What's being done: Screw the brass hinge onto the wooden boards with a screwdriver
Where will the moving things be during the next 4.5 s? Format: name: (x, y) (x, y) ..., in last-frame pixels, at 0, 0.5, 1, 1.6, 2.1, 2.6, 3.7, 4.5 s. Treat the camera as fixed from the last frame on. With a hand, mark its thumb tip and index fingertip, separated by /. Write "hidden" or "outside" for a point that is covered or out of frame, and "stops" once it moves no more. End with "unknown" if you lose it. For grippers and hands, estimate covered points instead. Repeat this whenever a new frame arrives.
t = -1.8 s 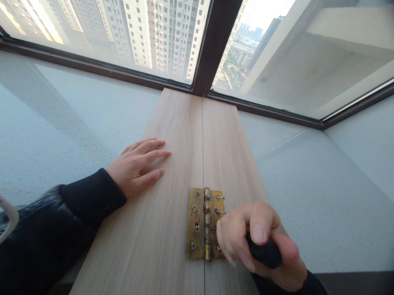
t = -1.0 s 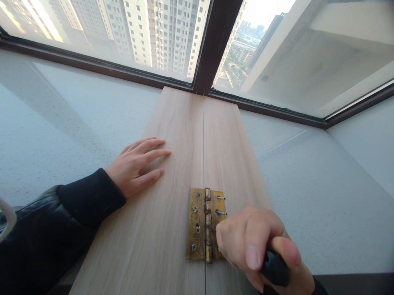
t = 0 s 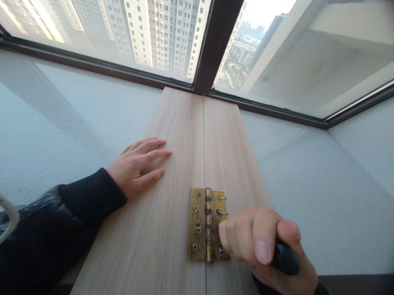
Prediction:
black-handled screwdriver: (282, 256) (269, 236) (267, 237) (285, 241) (276, 241) (270, 243) hidden (267, 262)
right hand: (298, 228)/(267, 270) (328, 266)/(279, 228) (320, 274)/(277, 233) (323, 226)/(277, 253) (357, 275)/(286, 239) (340, 276)/(281, 239) unknown

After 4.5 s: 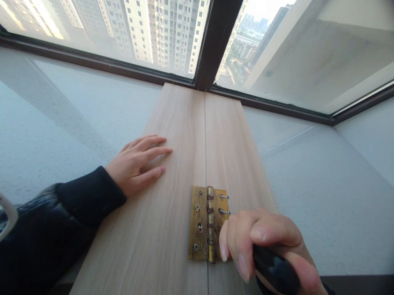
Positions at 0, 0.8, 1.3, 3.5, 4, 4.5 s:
black-handled screwdriver: (274, 269) (281, 227) (275, 221) (271, 248) (276, 257) (271, 250)
right hand: (316, 274)/(258, 244) (312, 231)/(297, 213) (296, 224)/(299, 210) (283, 265)/(303, 261) (303, 268)/(278, 246) (233, 236)/(245, 245)

